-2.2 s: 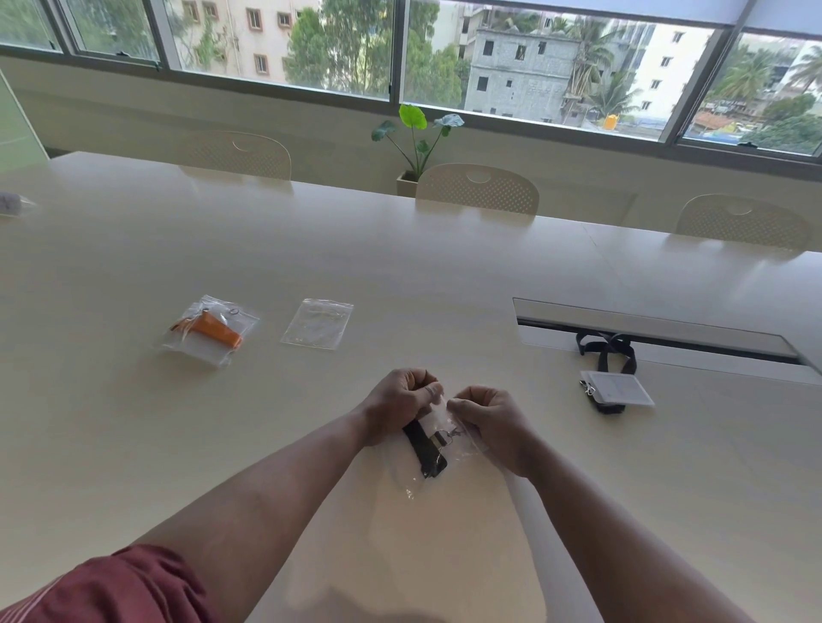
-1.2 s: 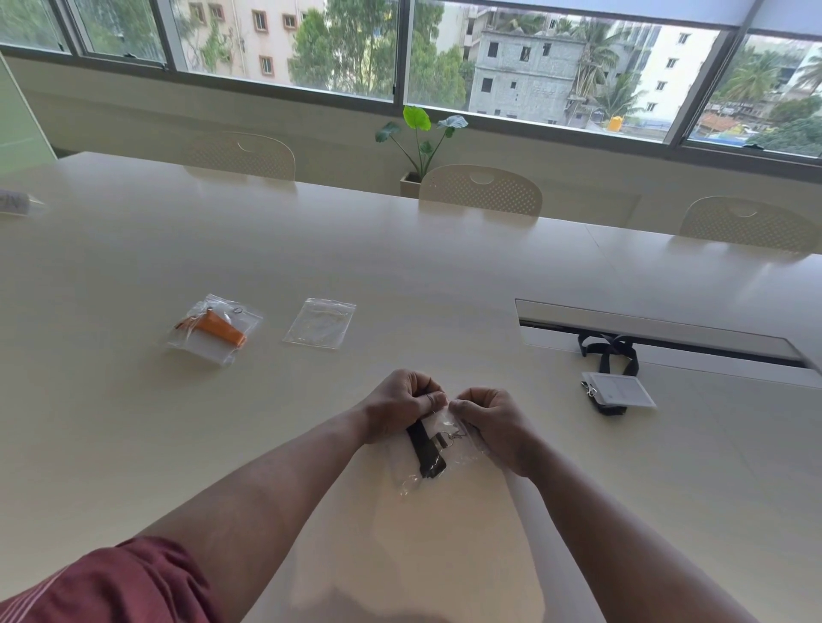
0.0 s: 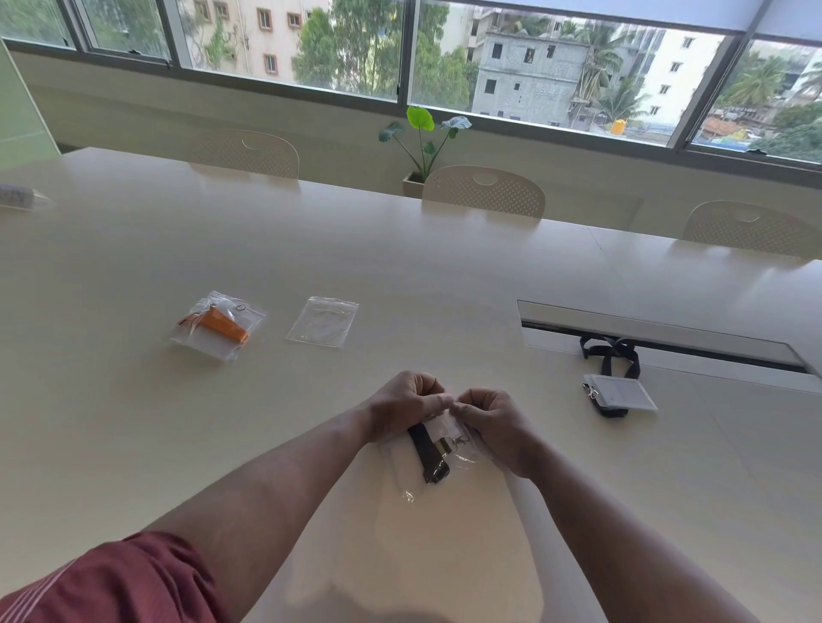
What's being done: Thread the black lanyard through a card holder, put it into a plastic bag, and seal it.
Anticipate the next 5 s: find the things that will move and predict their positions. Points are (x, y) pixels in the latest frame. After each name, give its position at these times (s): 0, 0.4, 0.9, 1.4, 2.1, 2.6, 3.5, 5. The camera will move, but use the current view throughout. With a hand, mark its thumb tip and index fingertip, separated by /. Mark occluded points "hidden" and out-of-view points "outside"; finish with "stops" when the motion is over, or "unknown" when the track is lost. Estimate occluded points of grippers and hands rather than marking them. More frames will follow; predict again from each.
clear zip bag containing a card holder and black lanyard: (433, 452) (431, 450) (430, 449) (429, 450) (428, 447) (430, 447) (427, 445) (416, 446)
left hand: (450, 400)/(447, 410) (446, 397)/(445, 406) (447, 397)/(444, 406) (453, 398)/(446, 407) (449, 403)/(445, 409) (448, 401)/(448, 408) (447, 400)/(446, 408) (448, 425)/(438, 403)
right hand: (451, 407)/(452, 416) (450, 411)/(453, 419) (452, 413)/(457, 423) (454, 416)/(460, 424) (452, 418)/(456, 426) (453, 421)/(458, 428) (460, 428)/(465, 431) (453, 431)/(464, 440)

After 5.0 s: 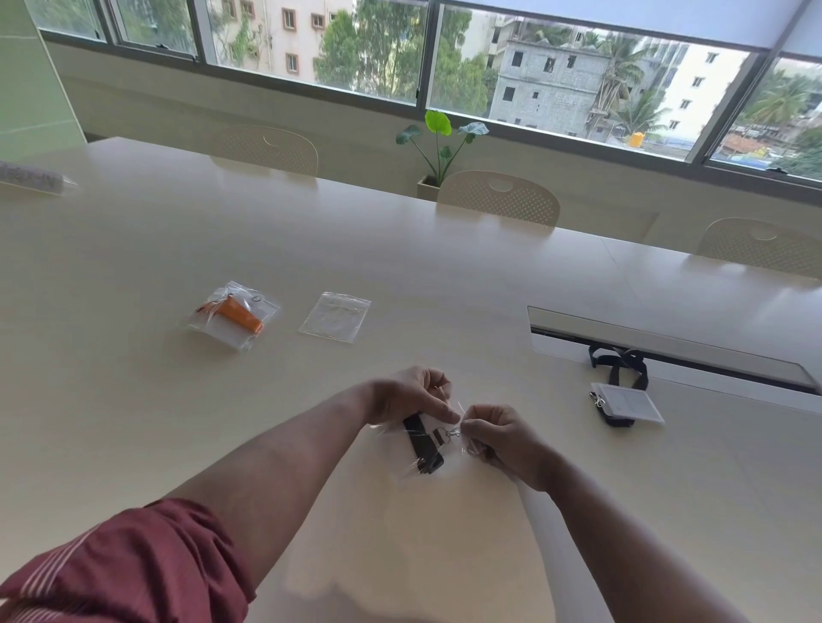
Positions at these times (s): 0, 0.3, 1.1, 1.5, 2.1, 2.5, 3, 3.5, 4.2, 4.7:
clear zip bag containing a card holder and black lanyard: (423, 442) (420, 441) (419, 441) (418, 442) (416, 440) (417, 439) (419, 444) (420, 447) (418, 458) (443, 484)
left hand: (455, 423)/(446, 401) (451, 427)/(441, 393) (452, 431)/(445, 397) (452, 429)/(444, 397) (449, 424)/(438, 391) (449, 422)/(435, 391) (455, 429)/(444, 399) (453, 429)/(447, 398) (445, 424)/(455, 418) (450, 437)/(450, 437)
right hand: (460, 429)/(470, 438) (458, 430)/(466, 440) (458, 432)/(465, 443) (462, 438)/(468, 446) (467, 441)/(469, 448) (470, 441)/(471, 446) (455, 426)/(457, 434) (458, 430)/(464, 440) (468, 429)/(468, 446) (459, 423)/(463, 442)

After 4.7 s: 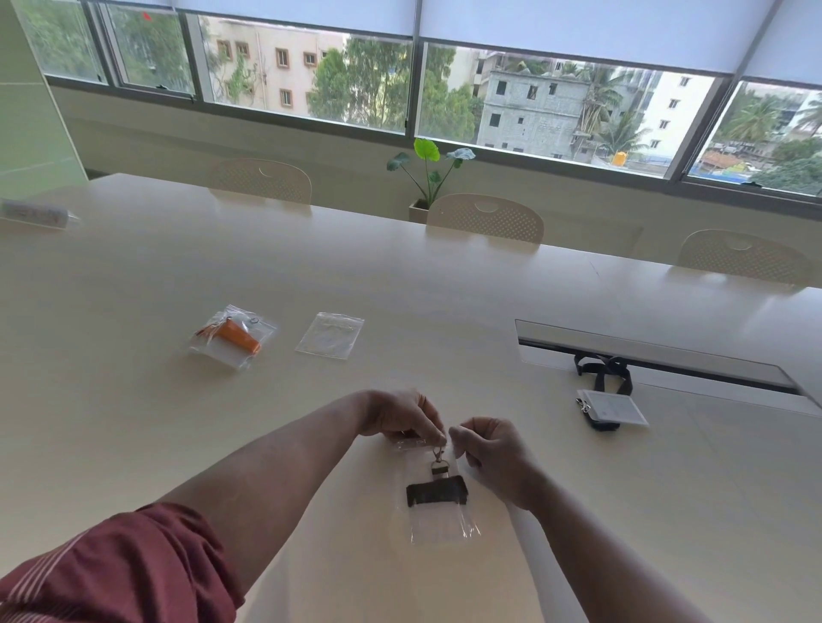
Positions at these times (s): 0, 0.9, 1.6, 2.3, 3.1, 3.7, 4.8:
clear zip bag containing a card holder and black lanyard: (435, 491) (426, 483) (430, 486) (433, 473) (435, 437) (321, 391) (248, 334)
left hand: (441, 445)/(441, 445) (437, 434)/(435, 445) (437, 434)/(438, 446) (416, 429)/(410, 425) (419, 432)/(410, 406) (298, 382)/(288, 374) (233, 343)/(222, 316)
right hand: (449, 431)/(454, 449) (450, 437)/(455, 448) (451, 439)/(457, 449) (455, 431)/(461, 443) (468, 405)/(467, 415) (325, 399)/(338, 386) (234, 361)/(266, 332)

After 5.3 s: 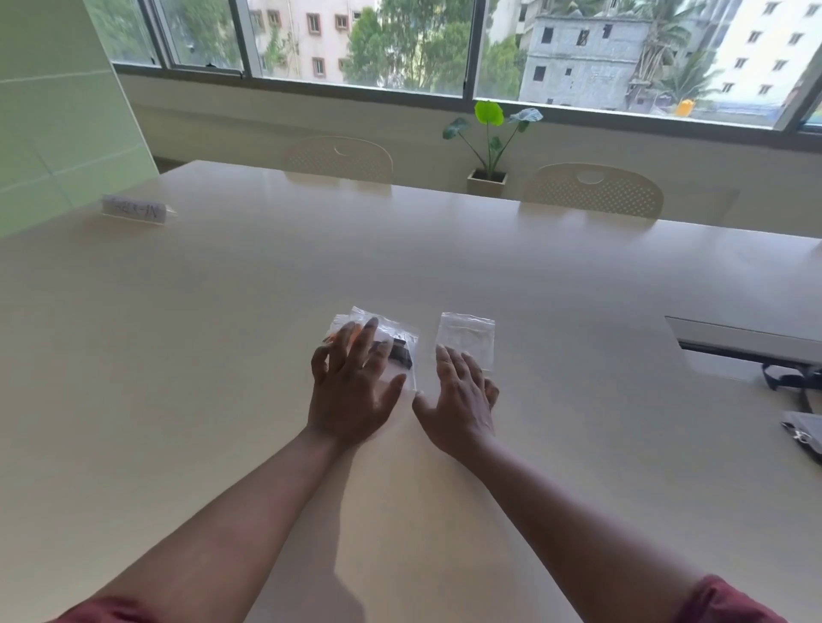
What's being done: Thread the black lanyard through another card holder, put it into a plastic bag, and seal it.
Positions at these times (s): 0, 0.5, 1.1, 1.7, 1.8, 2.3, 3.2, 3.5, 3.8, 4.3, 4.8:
translucent white card holder: (808, 428) (808, 428) (797, 433) (795, 435) (750, 435) (659, 389) (602, 369) (612, 384) (655, 422) (629, 387) (636, 390)
black lanyard with metal clip: (796, 385) (796, 385) (796, 385) (796, 385) (804, 396) (776, 432) (761, 426) (761, 424) (669, 470) (638, 460) (624, 462)
left hand: (398, 379)/(383, 344) (571, 428)/(549, 392) (806, 474)/(753, 409) (810, 468)/(756, 405) (796, 470)/(763, 438) (709, 422)/(704, 415) (687, 401)/(675, 385) (674, 400)/(666, 387) (732, 454)/(716, 419) (699, 410)/(690, 371) (674, 412)/(695, 391)
right hand: (419, 393)/(442, 346) (600, 433)/(613, 390) outside outside (813, 460)/outside (739, 477)/(738, 479) (702, 417)/(720, 449) (716, 407)/(721, 430) (782, 438)/(745, 416) (710, 414)/(695, 422) (672, 444)/(659, 448)

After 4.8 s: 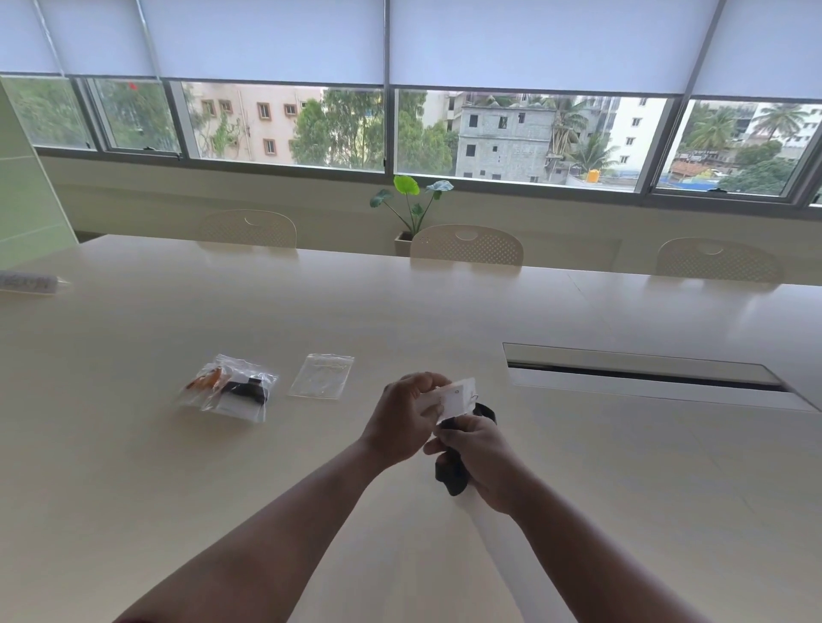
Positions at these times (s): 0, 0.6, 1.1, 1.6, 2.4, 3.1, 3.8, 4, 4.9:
translucent white card holder: (446, 401) (448, 403) (443, 383) (433, 347) (379, 310) (337, 300) (382, 309) (431, 340) (445, 372)
black lanyard with metal clip: (452, 468) (457, 473) (443, 473) (446, 449) (449, 379) (458, 370) (431, 406) (431, 414) (459, 447)
left hand: (436, 408)/(448, 389) (451, 418)/(456, 406) (451, 382)/(454, 379) (437, 347)/(438, 338) (389, 306)/(385, 296) (346, 296)/(338, 287) (389, 304)/(386, 293) (438, 335)/(441, 329) (443, 379)/(444, 368)
right hand: (443, 435)/(434, 440) (457, 401)/(446, 423) (459, 395)/(451, 418) (471, 413)/(455, 397) (505, 446)/(497, 448) (552, 415)/(547, 415) (492, 429)/(497, 415) (463, 380)/(458, 366) (450, 404)/(437, 415)

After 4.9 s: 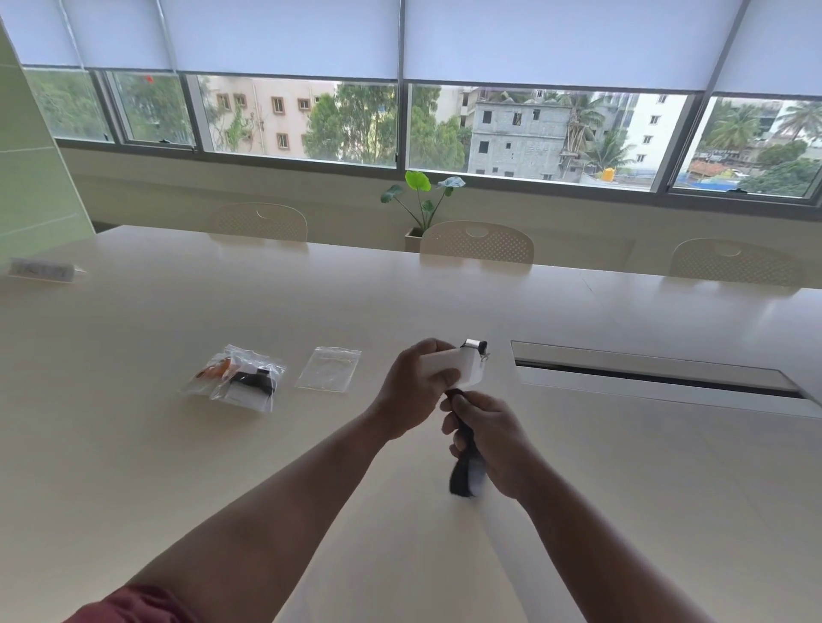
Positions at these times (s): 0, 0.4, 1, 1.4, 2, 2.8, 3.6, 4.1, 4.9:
translucent white card holder: (451, 367) (448, 385) (471, 415) (480, 408) (467, 377) (471, 381) (446, 383) (486, 428) (471, 388)
black lanyard with metal clip: (464, 443) (482, 443) (497, 383) (481, 402) (464, 396) (471, 400) (459, 389) (494, 405) (470, 394)
left hand: (450, 375)/(450, 363) (456, 401)/(453, 393) (456, 426)/(469, 415) (468, 421)/(473, 391) (462, 392)/(462, 360) (462, 381)/(455, 365) (448, 394)/(443, 387) (470, 425)/(481, 409) (465, 390)/(464, 378)
right hand: (455, 400)/(443, 411) (476, 380)/(462, 376) (524, 376)/(500, 356) (505, 407)/(487, 397) (466, 409)/(459, 387) (464, 413)/(455, 429) (479, 383)/(470, 364) (512, 349)/(509, 362) (456, 432)/(451, 437)

